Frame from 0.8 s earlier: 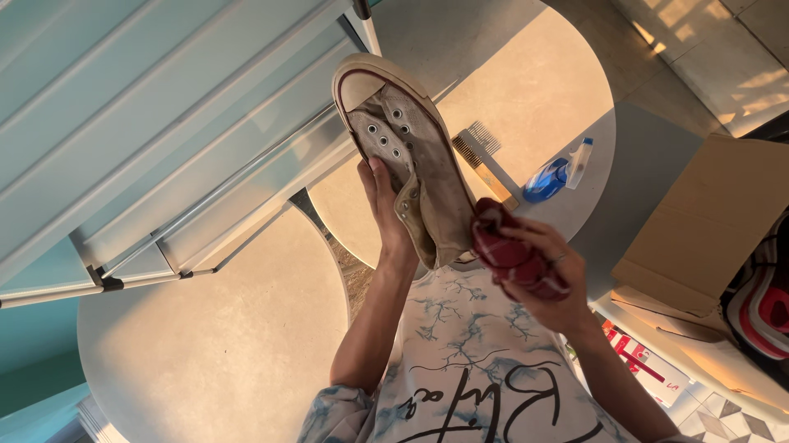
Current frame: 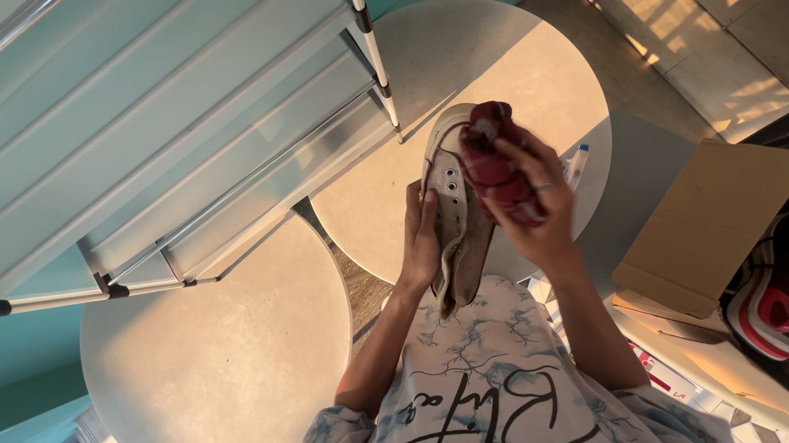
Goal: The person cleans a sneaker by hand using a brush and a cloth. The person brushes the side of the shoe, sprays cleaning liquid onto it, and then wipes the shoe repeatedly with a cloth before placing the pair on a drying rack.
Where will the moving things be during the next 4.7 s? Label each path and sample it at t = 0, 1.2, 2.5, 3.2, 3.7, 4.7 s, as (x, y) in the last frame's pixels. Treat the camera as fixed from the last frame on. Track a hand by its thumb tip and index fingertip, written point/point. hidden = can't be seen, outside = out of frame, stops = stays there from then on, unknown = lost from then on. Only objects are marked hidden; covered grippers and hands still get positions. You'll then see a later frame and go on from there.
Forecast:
beige high-top sneaker without laces: (456, 209) (410, 233) (507, 71) outside outside outside
dark red checked cloth: (499, 162) (485, 226) (478, 295) stops
left hand: (428, 194)/(440, 185) (385, 223)/(392, 214) (335, 82)/(322, 57) outside outside outside
right hand: (488, 192)/(509, 145) (479, 242)/(491, 212) (507, 206)/(560, 155) (428, 90)/(491, 35) outside outside

